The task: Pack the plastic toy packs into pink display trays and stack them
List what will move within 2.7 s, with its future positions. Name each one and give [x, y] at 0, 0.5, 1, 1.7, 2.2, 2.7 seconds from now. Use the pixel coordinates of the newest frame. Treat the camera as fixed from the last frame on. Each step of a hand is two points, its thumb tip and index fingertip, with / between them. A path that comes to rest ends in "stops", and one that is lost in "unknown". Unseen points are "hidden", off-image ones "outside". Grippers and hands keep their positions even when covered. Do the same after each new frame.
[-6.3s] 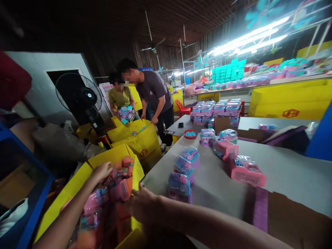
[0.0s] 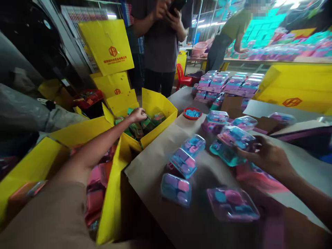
green toy pack with clear lid: [232, 144] [227, 147] [221, 152] [226, 155] [229, 157] [229, 162]
green toy pack with clear lid: hidden hidden [150, 112] [178, 141] stops

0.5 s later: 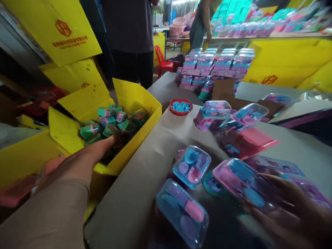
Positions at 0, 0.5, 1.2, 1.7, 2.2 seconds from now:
green toy pack with clear lid: [251, 175] [249, 195] [250, 190] [251, 187] [253, 195]
green toy pack with clear lid: hidden [117, 117] [166, 159] stops

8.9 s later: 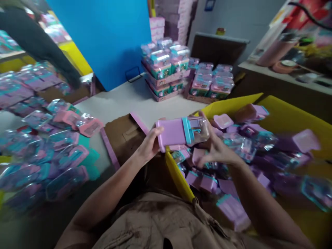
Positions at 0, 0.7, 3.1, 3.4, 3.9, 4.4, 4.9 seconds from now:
pink cardboard display tray: [126, 138] [129, 146] [129, 146] [139, 145] [138, 148] stops
purple toy pack with clear lid: [182, 132] [119, 118] [122, 124] stops
purple toy pack with clear lid: hidden hidden hidden [94, 95] [131, 84] [107, 94] [105, 127]
left hand: [162, 127]/[168, 122] [152, 141]/[143, 125] [108, 143]/[106, 141] [113, 141]/[112, 140] [113, 142]/[111, 138] unknown
right hand: [198, 151]/[196, 117] [123, 123]/[119, 108] unknown

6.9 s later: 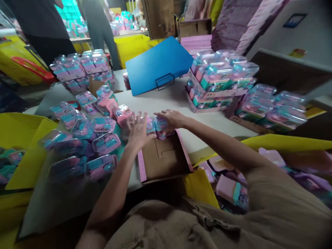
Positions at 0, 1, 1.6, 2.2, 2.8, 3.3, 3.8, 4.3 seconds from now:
pink cardboard display tray: [163, 156] [163, 156] [161, 154] [160, 154] [160, 154] [160, 154] [158, 152] [158, 151]
pink toy pack with clear lid: [124, 115] [124, 115] [124, 115] [125, 110] [128, 99] [170, 142] [176, 151] [176, 151]
left hand: [149, 134]/[143, 115] [148, 134]/[147, 117] [146, 145]/[142, 126] [110, 182]/[119, 170] [117, 145]/[127, 129] [168, 150]/[157, 136] [173, 164]/[171, 152] [192, 139]/[187, 130]
right hand: [162, 133]/[155, 113] [168, 119]/[162, 112] [173, 127]/[171, 119] unknown

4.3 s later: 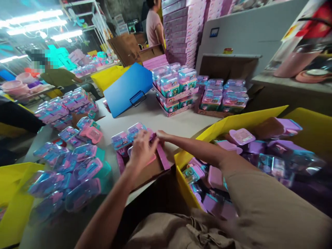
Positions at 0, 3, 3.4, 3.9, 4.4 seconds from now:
pink cardboard display tray: [143, 160] [137, 170] [140, 165] hidden hidden
left hand: [159, 141]/[155, 134] [165, 167]/[161, 170] [167, 165]/[165, 167] unknown
right hand: [151, 141]/[153, 141] [148, 134]/[148, 133] [152, 142]/[151, 140] [144, 155]/[133, 147] [148, 145]/[137, 138]

